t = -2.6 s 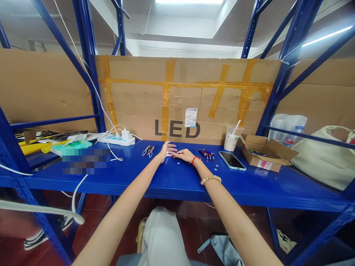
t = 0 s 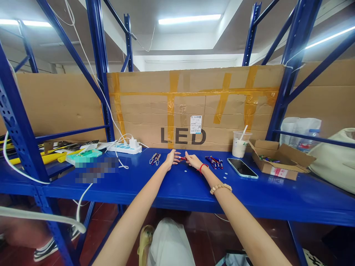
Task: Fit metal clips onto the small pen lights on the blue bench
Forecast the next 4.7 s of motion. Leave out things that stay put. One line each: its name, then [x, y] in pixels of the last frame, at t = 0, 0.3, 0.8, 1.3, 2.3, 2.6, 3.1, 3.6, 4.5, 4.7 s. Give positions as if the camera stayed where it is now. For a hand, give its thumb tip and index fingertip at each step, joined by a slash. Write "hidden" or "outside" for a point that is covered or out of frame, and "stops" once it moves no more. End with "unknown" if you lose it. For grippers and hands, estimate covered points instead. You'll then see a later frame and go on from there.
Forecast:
red pen light: [183, 159] [179, 153] [172, 154] [168, 156] [162, 160] stops
blue pen light: hidden hidden hidden hidden [194, 154] [185, 153] [183, 152] [181, 153] [182, 154] [184, 156]
left hand: [175, 149]/[182, 154] [185, 153]/[184, 155] [173, 153]/[172, 155] [168, 158]/[168, 157] [180, 154]/[181, 155] [183, 156]/[185, 154] [180, 151]/[182, 155] [180, 152]/[180, 158] [179, 150]/[178, 156] [175, 146]/[177, 151]
right hand: [184, 151]/[182, 162] [181, 153]/[178, 153] [194, 157]/[190, 155] [197, 161]/[203, 158] [193, 155]/[195, 156] [189, 151]/[187, 157] [183, 151]/[185, 159] [182, 154]/[184, 156] [182, 153]/[181, 158] [181, 154]/[180, 158]

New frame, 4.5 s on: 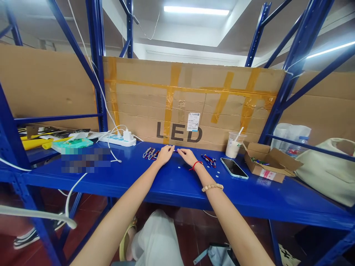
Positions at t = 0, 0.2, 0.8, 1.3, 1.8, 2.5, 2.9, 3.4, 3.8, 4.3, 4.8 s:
left hand: [174, 145]/[173, 152] [171, 142]/[172, 147] [170, 141]/[179, 149] [169, 139]/[178, 143] [169, 139]/[178, 144] [168, 140]/[178, 145] [169, 141]/[178, 146] [170, 142]/[178, 147] [168, 141]/[177, 145] [168, 142]/[177, 146] [177, 147]/[176, 149]

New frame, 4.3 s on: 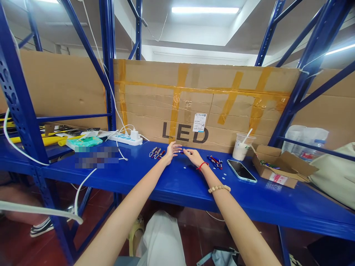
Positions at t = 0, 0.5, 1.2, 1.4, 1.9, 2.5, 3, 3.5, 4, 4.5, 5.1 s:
blue pen light: [186, 151] [183, 148] [180, 149] [176, 147] [175, 152] hidden hidden hidden hidden hidden hidden
blue pen light: hidden hidden hidden hidden hidden hidden hidden hidden [194, 155] [186, 156] [184, 151]
left hand: [175, 141]/[183, 146] [183, 147]/[182, 149] [184, 151]/[182, 153] [181, 148]/[180, 150] [179, 154]/[176, 155] [172, 150]/[174, 150] [181, 153]/[182, 155] [181, 155]/[183, 156] [178, 154]/[182, 155] [179, 152]/[181, 153] [181, 148]/[180, 152]
right hand: [183, 149]/[181, 155] [185, 148]/[182, 151] [181, 156]/[180, 150] [181, 157]/[180, 152] [184, 156]/[184, 154] [201, 159]/[204, 156] [199, 159]/[205, 154] [198, 157]/[199, 151] [193, 159]/[192, 153] [186, 157]/[185, 158] [184, 148]/[182, 154]

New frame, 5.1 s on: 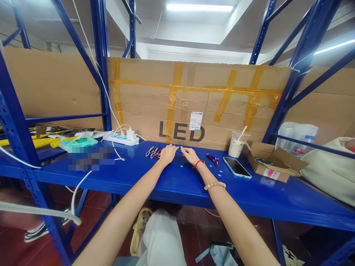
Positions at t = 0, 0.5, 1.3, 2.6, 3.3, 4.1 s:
left hand: [178, 147]/[176, 151] [178, 147]/[177, 152] [177, 146]/[178, 152] [180, 145]/[180, 148] [174, 141]/[175, 145] [169, 140]/[175, 145]
right hand: [180, 147]/[179, 153] [180, 147]/[181, 156] [180, 148]/[186, 157] [181, 144]/[182, 155] [179, 147]/[179, 155] [177, 150]/[179, 157]

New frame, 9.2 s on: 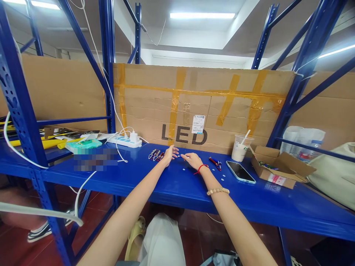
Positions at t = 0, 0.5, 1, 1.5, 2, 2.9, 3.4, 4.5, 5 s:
blue pen light: [185, 157] [181, 153] [175, 147] [172, 153] hidden hidden hidden hidden hidden
left hand: [173, 145]/[179, 151] [177, 147]/[179, 150] [177, 147]/[177, 148] [171, 156]/[173, 153] [178, 152]/[180, 152] [198, 166]/[196, 164] [198, 167]/[197, 166] [198, 166]/[196, 168] [185, 157]/[183, 162]
right hand: [181, 153]/[185, 162] [183, 153]/[182, 157] [182, 156]/[181, 152] [184, 160]/[182, 160] [184, 160]/[180, 159] [189, 159]/[193, 159] [190, 157]/[192, 155] [188, 160]/[189, 155] [201, 161]/[206, 157]

